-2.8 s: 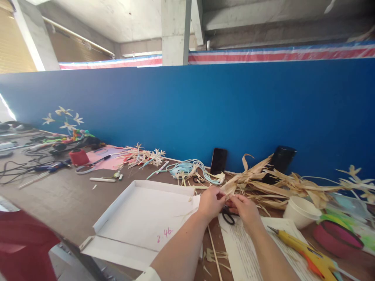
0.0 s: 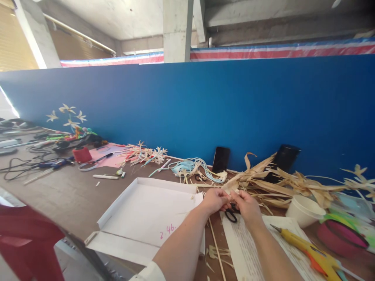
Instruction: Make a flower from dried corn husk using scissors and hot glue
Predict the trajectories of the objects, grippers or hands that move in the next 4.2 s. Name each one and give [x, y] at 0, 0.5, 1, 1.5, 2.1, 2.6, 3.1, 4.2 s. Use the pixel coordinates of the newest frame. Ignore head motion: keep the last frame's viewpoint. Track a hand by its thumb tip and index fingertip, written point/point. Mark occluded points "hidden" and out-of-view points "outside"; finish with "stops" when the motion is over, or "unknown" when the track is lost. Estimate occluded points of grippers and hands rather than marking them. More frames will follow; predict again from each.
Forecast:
black-handled scissors: [229, 212] [228, 208] [227, 204] [235, 196] [225, 202] stops
small piece of dried corn husk: [230, 194] [216, 182] [213, 186] [219, 190] [214, 186] [216, 186] [215, 186] [210, 184]
left hand: [232, 197]/[230, 200] [220, 182]/[220, 183] [216, 184]/[213, 185] [219, 185]/[217, 189] [212, 180]/[209, 185] [216, 183]/[214, 188] [217, 183]/[212, 189] [216, 183]/[211, 189]
right hand: [232, 191]/[235, 201] [232, 208]/[233, 207] [232, 209]/[227, 202] [234, 196]/[230, 190] [225, 202]/[219, 199] [223, 201]/[218, 196] [223, 201]/[219, 199] [221, 203]/[217, 200]

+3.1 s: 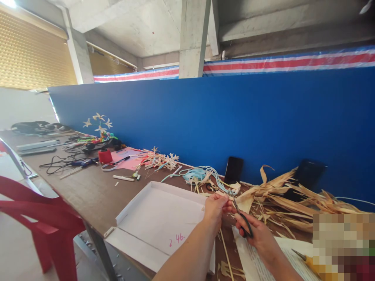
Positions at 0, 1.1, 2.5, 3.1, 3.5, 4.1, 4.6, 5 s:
black-handled scissors: [241, 215] [240, 217] [238, 219] [240, 219] [241, 220] stops
left hand: [230, 194]/[225, 200] [229, 194]/[223, 199] [226, 196]/[223, 195] [229, 200]/[223, 194] [230, 201]/[223, 194] [229, 200]/[225, 195] [228, 201]/[224, 196] [231, 204]/[228, 199]
right hand: [236, 214]/[232, 212] [235, 216]/[230, 213] [233, 218]/[229, 213] [236, 218]/[231, 214] [236, 221]/[231, 217] stops

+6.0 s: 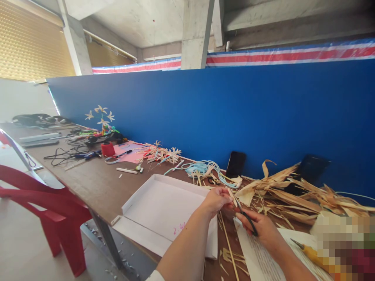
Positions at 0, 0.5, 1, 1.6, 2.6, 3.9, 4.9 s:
small piece of dried corn husk: [231, 195] [231, 195] [233, 196] [234, 200] stops
left hand: [237, 199]/[232, 194] [237, 197]/[231, 195] [237, 194]/[232, 197] [237, 198]/[233, 200] [238, 197]/[233, 199] [237, 201]/[234, 202] [236, 200]/[233, 202]

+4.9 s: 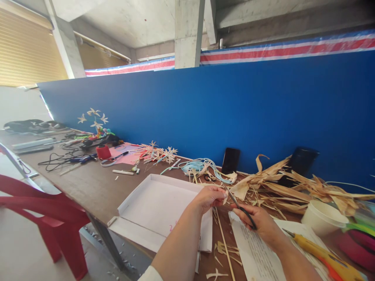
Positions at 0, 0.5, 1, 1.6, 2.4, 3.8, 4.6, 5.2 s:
black-handled scissors: [241, 209] [241, 209] [241, 207] [248, 201] [248, 200] [252, 200] [243, 203] [237, 207]
small piece of dried corn husk: [226, 197] [225, 196] [224, 196] [234, 203] [236, 206] [239, 195] [228, 191] [223, 187]
left hand: [229, 195]/[226, 197] [228, 196]/[225, 196] [228, 195]/[225, 196] [238, 202]/[234, 202] [238, 210]/[236, 210] [240, 199]/[237, 199] [228, 186]/[226, 190] [224, 183]/[223, 188]
right hand: [234, 209]/[229, 207] [234, 210]/[230, 207] [236, 208]/[232, 205] [240, 201]/[240, 193] [239, 203]/[240, 193] [241, 202]/[244, 192] [236, 201]/[235, 196] [231, 205]/[227, 202]

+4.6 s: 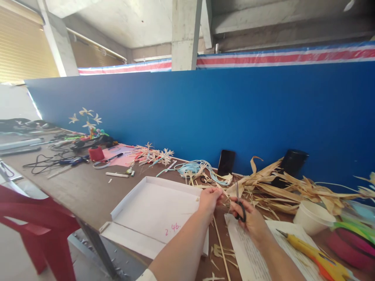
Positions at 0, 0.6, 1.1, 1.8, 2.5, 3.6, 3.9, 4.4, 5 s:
black-handled scissors: [239, 205] [232, 209] stops
right hand: [232, 203]/[231, 198] [227, 207]/[223, 204] [227, 207]/[223, 206] [228, 207]/[223, 206] [227, 210]/[223, 208] [226, 211]/[224, 209] stops

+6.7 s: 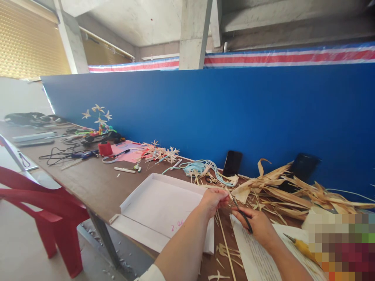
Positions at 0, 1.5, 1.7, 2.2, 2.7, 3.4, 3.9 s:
black-handled scissors: [240, 212] [241, 213] [242, 213] [244, 209] [249, 205] [247, 207] [246, 208]
small piece of dried corn husk: [229, 194] [229, 199] [229, 200] [228, 198] [235, 202] [236, 204] [237, 205]
left hand: [231, 191]/[228, 194] [230, 196]/[228, 199] [230, 197]/[227, 199] [229, 195]/[227, 199] [237, 198]/[232, 199] [237, 201]/[233, 203] [240, 203]/[235, 204]
right hand: [233, 213]/[231, 210] [234, 212]/[230, 212] [234, 213]/[230, 212] [238, 209]/[234, 208] [241, 206]/[240, 197] [239, 208]/[238, 201] [238, 209]/[238, 200]

